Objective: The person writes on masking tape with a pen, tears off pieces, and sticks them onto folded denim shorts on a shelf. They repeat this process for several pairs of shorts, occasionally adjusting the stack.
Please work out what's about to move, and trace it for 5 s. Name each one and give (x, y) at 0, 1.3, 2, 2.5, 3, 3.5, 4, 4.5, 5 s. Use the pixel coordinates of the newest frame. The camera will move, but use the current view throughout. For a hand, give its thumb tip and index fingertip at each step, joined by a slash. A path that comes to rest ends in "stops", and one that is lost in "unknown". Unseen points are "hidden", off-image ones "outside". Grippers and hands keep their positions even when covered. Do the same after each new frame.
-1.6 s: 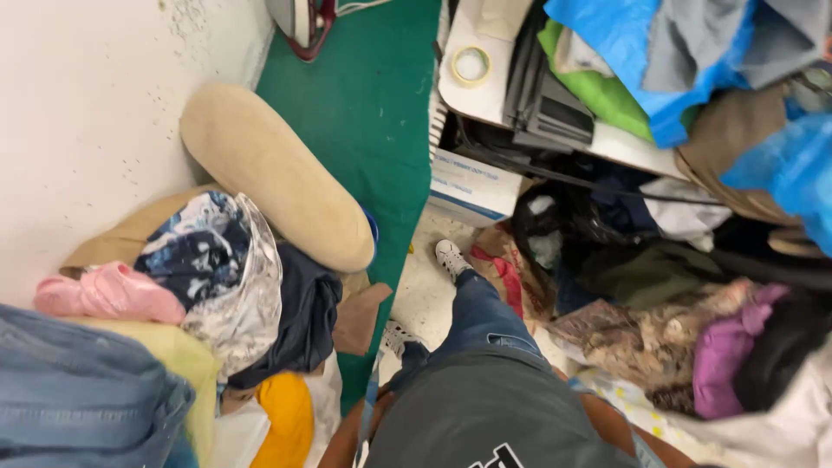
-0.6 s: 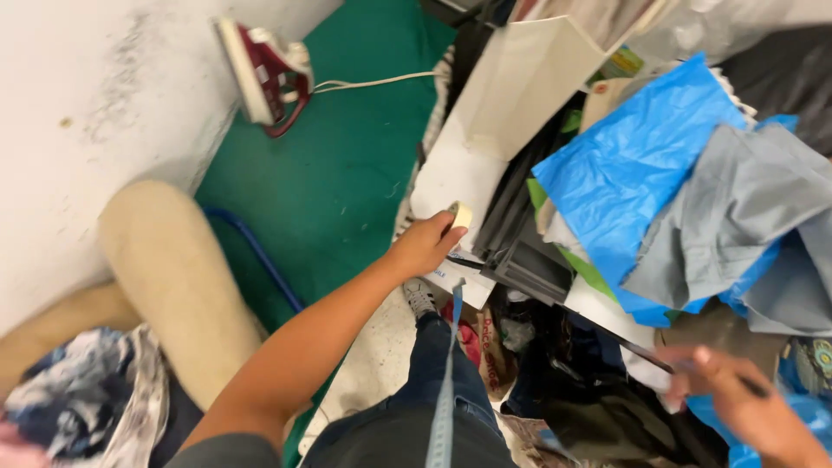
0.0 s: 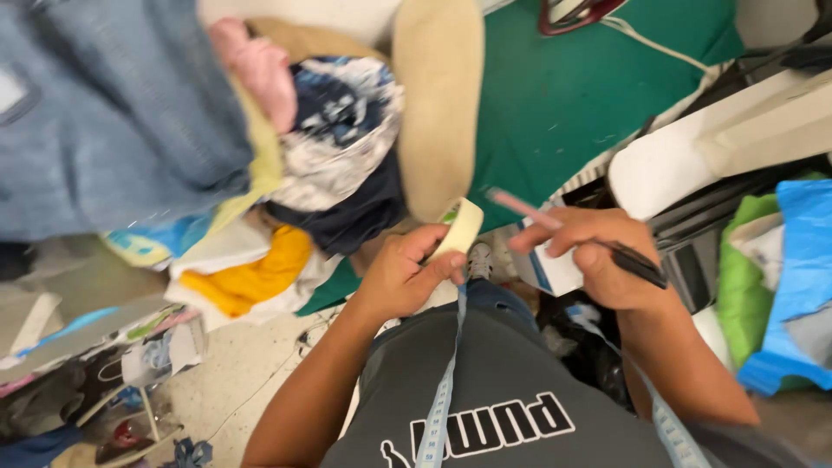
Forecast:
roll of masking tape: (458, 231) (391, 390) (152, 347) (122, 335) (54, 322) (156, 357) (262, 364) (254, 397) (276, 440)
orange pen with black cap: (578, 238) (425, 343) (189, 314) (154, 309) (75, 276) (176, 277) (286, 312) (268, 332) (252, 342)
left hand: (460, 260)/(463, 251) outside/(180, 445) outside outside outside (196, 383)/(194, 361) (304, 375)/(294, 373) (288, 418)/(286, 409) (319, 438)/(322, 413)
right hand: (576, 266)/(552, 260) (442, 385)/(459, 360) (180, 349)/(204, 317) (148, 343)/(169, 322) (71, 319)/(99, 299) (163, 289)/(180, 296) (269, 346)/(250, 338) (258, 369)/(253, 366) (241, 328)/(267, 341)

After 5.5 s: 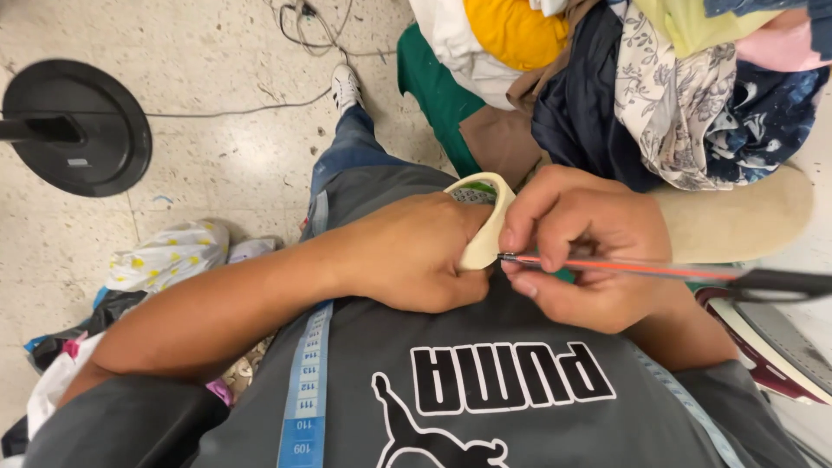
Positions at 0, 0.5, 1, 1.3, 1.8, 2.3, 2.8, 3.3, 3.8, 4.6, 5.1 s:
roll of masking tape: (481, 218) (479, 236) (474, 237) (472, 234) (476, 231) (478, 232) (484, 237) (493, 236) (569, 191) (513, 167) (431, 132)
orange pen with black cap: (670, 272) (650, 319) (644, 326) (644, 305) (659, 267) (659, 278) (673, 268) (665, 259) (624, 269) (541, 255) (460, 219)
left hand: (482, 282)/(476, 259) (481, 293)/(480, 272) (476, 293)/(474, 271) (473, 291)/(470, 270) (477, 290)/(479, 265) (477, 291)/(474, 265) (480, 298)/(475, 272) (482, 296)/(491, 275) (551, 249)/(576, 182) (484, 159)/(477, 154) (387, 123)/(381, 112)
right hand: (518, 270)/(550, 263) (495, 272)/(530, 276) (490, 276)/(522, 280) (491, 275)/(523, 277) (510, 259)/(542, 257) (512, 263)/(544, 263) (526, 264)/(564, 260) (545, 264)/(581, 257) (542, 248)/(588, 218) (488, 199)/(518, 187) (400, 161)/(433, 139)

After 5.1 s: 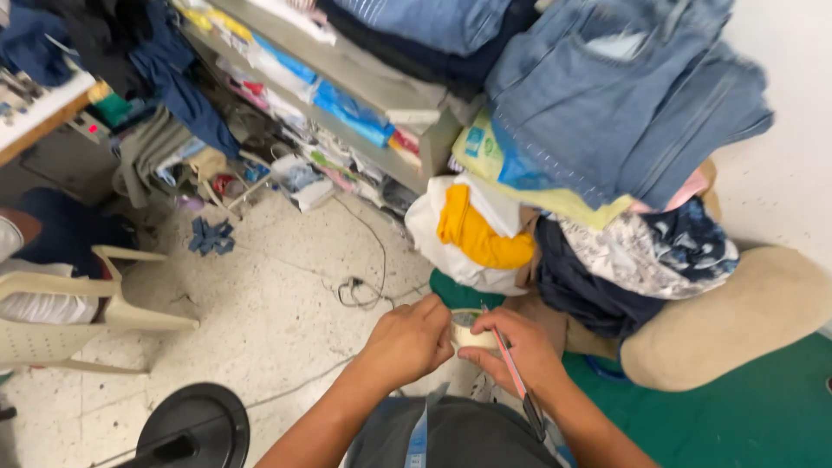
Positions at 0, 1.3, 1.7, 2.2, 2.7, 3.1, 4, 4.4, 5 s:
roll of masking tape: (472, 329) (289, 344) (269, 368) (258, 375) (236, 405) (270, 401) (309, 374) (296, 339) (277, 341)
orange pen with black cap: (517, 380) (348, 397) (313, 454) (310, 466) outside outside (380, 401) (348, 416) (307, 440)
left hand: (443, 334)/(438, 330) (252, 357)/(251, 348) (233, 397)/(222, 383) (226, 428)/(226, 415) (177, 432)/(187, 423) (183, 415)/(202, 395) (254, 386)/(257, 387) (274, 380)/(260, 348) (255, 375)/(242, 359)
right hand: (460, 354)/(475, 333) (300, 376)/(313, 360) (269, 426)/(293, 419) (274, 434)/(302, 432) (256, 466)/(279, 460) (274, 460)/(294, 437) (328, 371)/(340, 349) (305, 373)/(316, 360) (275, 383)/(283, 368)

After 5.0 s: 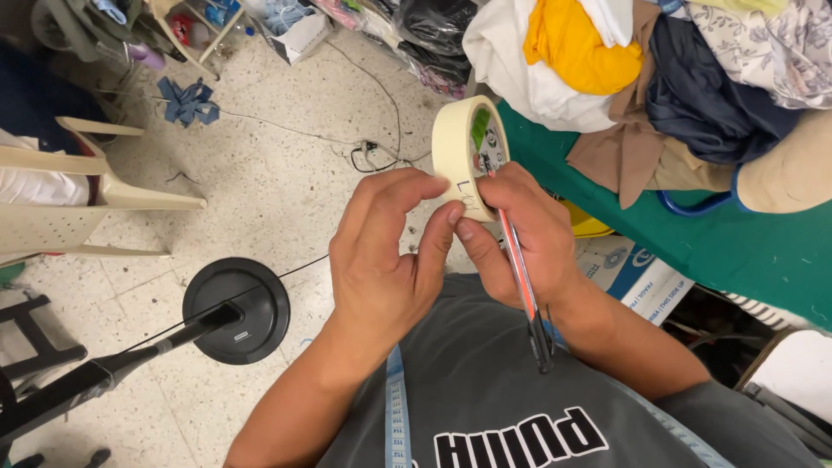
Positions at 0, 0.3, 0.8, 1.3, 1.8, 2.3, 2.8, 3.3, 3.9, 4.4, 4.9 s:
roll of masking tape: (471, 156) (450, 169) (467, 185) (449, 215) (470, 199) (472, 190) (499, 194) (517, 190) (636, 208) (648, 224) (610, 222)
orange pen with black cap: (520, 273) (498, 276) (513, 291) (498, 329) (497, 318) (492, 309) (508, 303) (520, 294) (635, 334) (619, 353) (595, 346)
left hand: (458, 200)/(440, 179) (430, 218)/(409, 193) (454, 236)/(428, 224) (426, 268)/(411, 239) (437, 247)/(427, 225) (439, 241)/(422, 208) (461, 218)/(458, 194) (476, 213)/(474, 203) (585, 243)/(581, 224) (564, 256)/(571, 247) (532, 256)/(539, 243)
right hand: (459, 214)/(465, 196) (443, 226)/(448, 208) (457, 241)/(460, 225) (446, 271)/(457, 247) (446, 257)/(458, 242) (444, 241)/(448, 230) (473, 235)/(476, 219) (493, 234)/(499, 217) (582, 256)/(595, 242) (573, 275)/(597, 262) (548, 272)/(568, 257)

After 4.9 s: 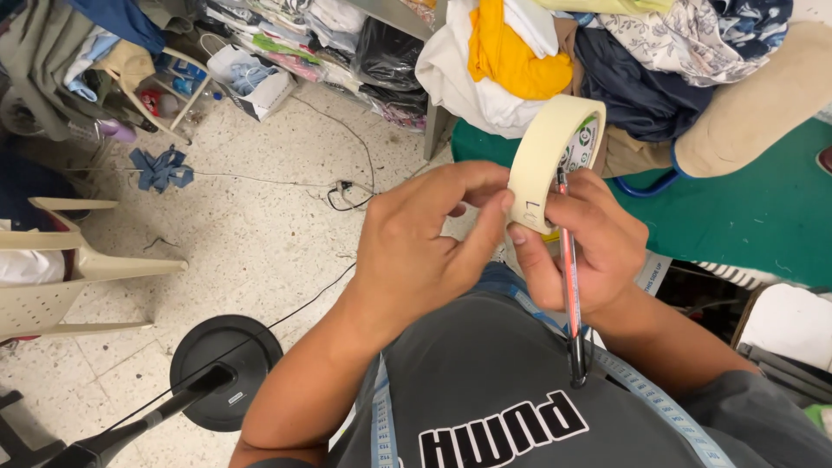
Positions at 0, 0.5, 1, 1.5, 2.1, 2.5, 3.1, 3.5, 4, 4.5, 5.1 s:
roll of masking tape: (556, 161) (547, 161) (538, 160) (525, 168) (520, 176) (505, 183) (409, 206) (345, 285) (376, 353) (467, 258) (511, 162)
orange pen with black cap: (571, 279) (549, 268) (548, 270) (558, 282) (559, 282) (553, 291) (491, 253) (419, 262) (454, 291) (558, 236) (586, 168)
left hand: (497, 199)/(500, 184) (481, 190)/(478, 193) (484, 195)/(479, 170) (504, 220)/(485, 198) (503, 225)/(486, 210) (493, 229)/(482, 221) (399, 243)/(384, 230) (354, 312)/(337, 303) (407, 361)/(389, 380) (477, 303)/(472, 302) (499, 198)/(490, 202)
right hand: (517, 224)/(532, 207) (510, 217)/(522, 207) (501, 216)/(518, 206) (500, 225)/(513, 211) (500, 233)/(511, 221) (498, 239)/(505, 230) (428, 238)/(425, 222) (377, 296)/(361, 285) (416, 350)/(402, 344) (502, 284)/(491, 273) (535, 188)/(524, 187)

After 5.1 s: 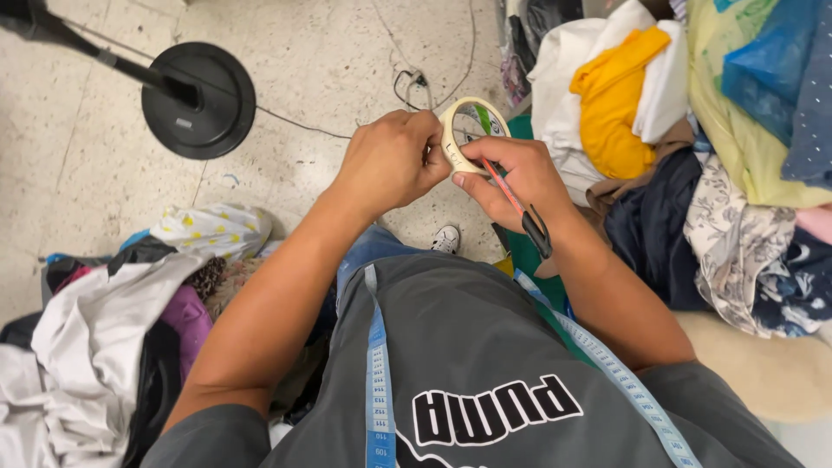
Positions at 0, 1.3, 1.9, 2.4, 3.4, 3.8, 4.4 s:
roll of masking tape: (474, 134) (422, 76) (403, 81) (380, 113) (593, 409) (621, 394) (640, 396)
orange pen with black cap: (515, 205) (413, 150) (396, 148) (406, 177) hidden hidden (681, 421)
small piece of masking tape: hidden hidden hidden hidden (514, 75) (672, 111) (680, 84)
left hand: (437, 151)/(428, 146) (372, 57)/(383, 47) (364, 51)/(364, 48) (346, 81)/(338, 87) (494, 65)/(459, 86) (655, 116)/(621, 112) (665, 96)/(632, 90)
right hand: (466, 174)/(459, 162) (380, 99)/(391, 80) (373, 93)/(376, 87) (357, 121)/(366, 112) (605, 390)/(614, 405) (599, 375)/(604, 374) (681, 432)/(694, 441)

